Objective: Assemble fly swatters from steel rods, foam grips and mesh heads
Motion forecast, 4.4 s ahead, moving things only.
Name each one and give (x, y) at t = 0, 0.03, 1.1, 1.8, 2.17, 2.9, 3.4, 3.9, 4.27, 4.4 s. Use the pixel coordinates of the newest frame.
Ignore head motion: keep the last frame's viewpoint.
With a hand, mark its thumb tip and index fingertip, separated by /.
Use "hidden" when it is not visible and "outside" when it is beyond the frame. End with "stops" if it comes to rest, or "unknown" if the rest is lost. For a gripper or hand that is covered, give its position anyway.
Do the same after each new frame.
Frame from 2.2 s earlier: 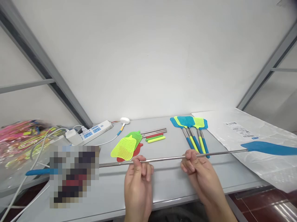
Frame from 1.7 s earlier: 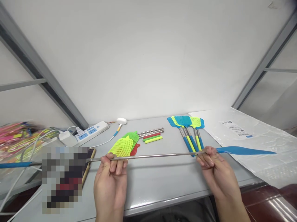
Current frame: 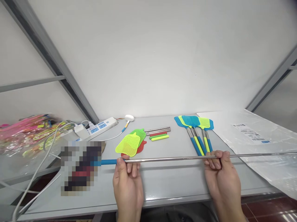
blue telescopic fly swatter: (213, 157) (213, 157) (197, 154) (197, 154) (197, 158) (175, 154) (174, 155) (173, 158) (170, 157) (171, 156)
left hand: (120, 158)/(128, 156) (123, 158)/(130, 156) (100, 154)/(108, 154) (100, 156)/(108, 156) (118, 160)/(126, 160) (104, 156)/(110, 158) (105, 157)/(111, 159) (118, 159)/(125, 163) (133, 161)/(139, 161) (136, 158)/(140, 160)
right hand: (225, 151)/(219, 158) (224, 151)/(218, 158) (234, 148)/(226, 149) (223, 150)/(217, 152) (206, 153)/(201, 154) (233, 147)/(222, 150) (228, 151)/(226, 156) (210, 156)/(206, 161) (191, 156)/(190, 162) (192, 154)/(192, 158)

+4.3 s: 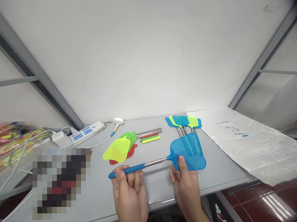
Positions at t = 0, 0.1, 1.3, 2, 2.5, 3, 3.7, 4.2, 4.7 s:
blue telescopic fly swatter: (160, 160) (161, 158) (174, 140) (201, 128) (194, 129) (194, 130) (193, 130) (185, 132) (185, 132)
left hand: (121, 168)/(128, 168) (124, 165)/(129, 167) (161, 172)/(162, 187) (156, 171)/(154, 159) (155, 172)/(154, 161) (155, 172)/(155, 161) (155, 172)/(155, 161) (155, 173)/(156, 162) (156, 159)/(153, 146)
right hand: (181, 157)/(180, 162) (182, 155)/(183, 158) (163, 161)/(159, 155) (202, 138)/(204, 133) (198, 138)/(197, 135) (195, 138)/(195, 137) (195, 138)/(194, 137) (187, 136)/(187, 132) (153, 130)/(150, 130)

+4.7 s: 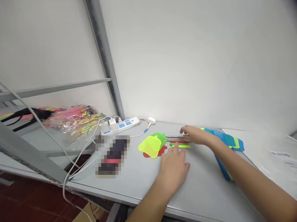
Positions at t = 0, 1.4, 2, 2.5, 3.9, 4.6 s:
yellow foam grip: (181, 147) (182, 157) (179, 173) (180, 175) (179, 175) (180, 169)
steel telescopic rod: (178, 138) (186, 124) (211, 152) (219, 162) (206, 161) (185, 152)
left hand: (188, 164)/(185, 151) (184, 159)/(185, 160) (185, 174)/(184, 181) (188, 176)/(189, 185) (188, 177)/(188, 180) (182, 174)/(187, 173)
right hand: (185, 135)/(181, 134) (185, 131)/(186, 140) (198, 149)/(195, 161) (206, 158)/(202, 169) (208, 157)/(203, 160) (180, 151)/(182, 161)

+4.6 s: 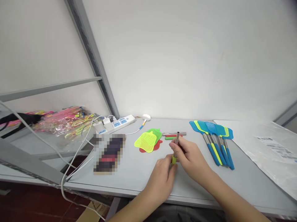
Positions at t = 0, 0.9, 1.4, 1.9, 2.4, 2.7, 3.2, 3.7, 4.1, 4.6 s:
yellow foam grip: (174, 160) (174, 163) (167, 152) (163, 148) (168, 160) (167, 164) (166, 162) (140, 162) (144, 162) (151, 166)
steel telescopic rod: (177, 144) (179, 148) (190, 143) (183, 158) (188, 168) (186, 172) (183, 163) (142, 143) (149, 146) (160, 151)
yellow mesh swatter head: (146, 141) (146, 141) (146, 141) (146, 141) (146, 141) (146, 141) (146, 141) (144, 142) (148, 153) (183, 168)
left hand: (175, 165)/(180, 163) (174, 168)/(175, 170) (163, 152)/(166, 153) (159, 122)/(167, 133) (158, 121)/(180, 142) (154, 124)/(177, 149) (175, 145)/(174, 154) (144, 148)/(147, 157) (150, 154)/(151, 162) (159, 161)/(157, 170)
right hand: (171, 144)/(174, 152) (175, 146)/(176, 156) (188, 140)/(186, 144) (179, 159)/(185, 170) (185, 169)/(190, 178) (182, 173)/(187, 182) (177, 164)/(181, 169) (149, 153)/(148, 134) (157, 171)/(152, 151) (190, 185)/(184, 167)

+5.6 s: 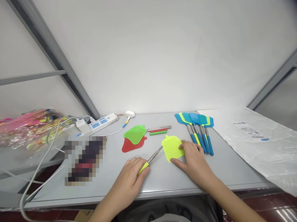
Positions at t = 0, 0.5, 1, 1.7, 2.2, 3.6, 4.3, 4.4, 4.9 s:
yellow foam grip: (142, 170) (141, 169) (142, 168) (143, 167) (144, 165) (143, 151) (138, 152) (137, 152) (131, 151)
steel telescopic rod: (155, 155) (153, 154) (158, 161) (160, 163) (161, 162) (166, 153) (163, 155) (161, 155) (157, 152)
yellow mesh swatter head: (174, 149) (181, 147) (193, 159) (192, 159) (192, 159) (200, 156) (194, 158) (193, 158) (181, 154)
left hand: (149, 168)/(147, 175) (148, 168)/(148, 173) (148, 169)/(152, 164) (149, 170)/(153, 166) (148, 166)/(153, 163) (164, 154)/(163, 156) (166, 156)/(162, 156) (165, 156)/(161, 156) (160, 153)/(156, 154)
right hand: (174, 158)/(179, 150) (187, 149)/(190, 138) (197, 146)/(193, 142) (194, 145)/(192, 140) (193, 144)/(191, 141) (193, 143)/(196, 140) (191, 159)/(204, 143) (192, 159)/(203, 147) (192, 161)/(184, 157)

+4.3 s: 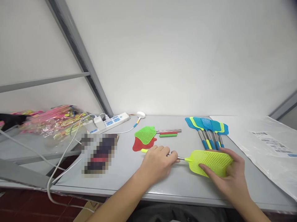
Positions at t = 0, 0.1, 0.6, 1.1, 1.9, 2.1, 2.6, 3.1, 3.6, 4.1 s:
yellow foam grip: (148, 152) (147, 152) (141, 150) (144, 154) (136, 154) (138, 154) (139, 158) (133, 147) (134, 150) (137, 151)
steel telescopic rod: (173, 157) (171, 157) (166, 154) (168, 153) (177, 149) (181, 150) (182, 161) (177, 153) (177, 149) (180, 151)
yellow mesh swatter head: (210, 163) (208, 163) (196, 158) (199, 152) (227, 141) (238, 143) (245, 166) (240, 160) (235, 143) (243, 148)
left hand: (176, 158)/(171, 158) (175, 159)/(170, 158) (170, 155)/(166, 155) (171, 154)/(168, 154) (163, 152)/(159, 157) (165, 152)/(160, 157) (177, 161)/(174, 162) (167, 151)/(163, 155) (166, 149)/(165, 153) (168, 151)/(167, 152)
right hand: (202, 164)/(218, 150) (203, 165)/(216, 153) (203, 167)/(195, 162) (181, 152)/(174, 148) (206, 144)/(199, 144) (212, 144)/(207, 144) (191, 161)/(184, 157) (204, 156)/(197, 155) (208, 158)/(206, 156) (207, 149)/(198, 151)

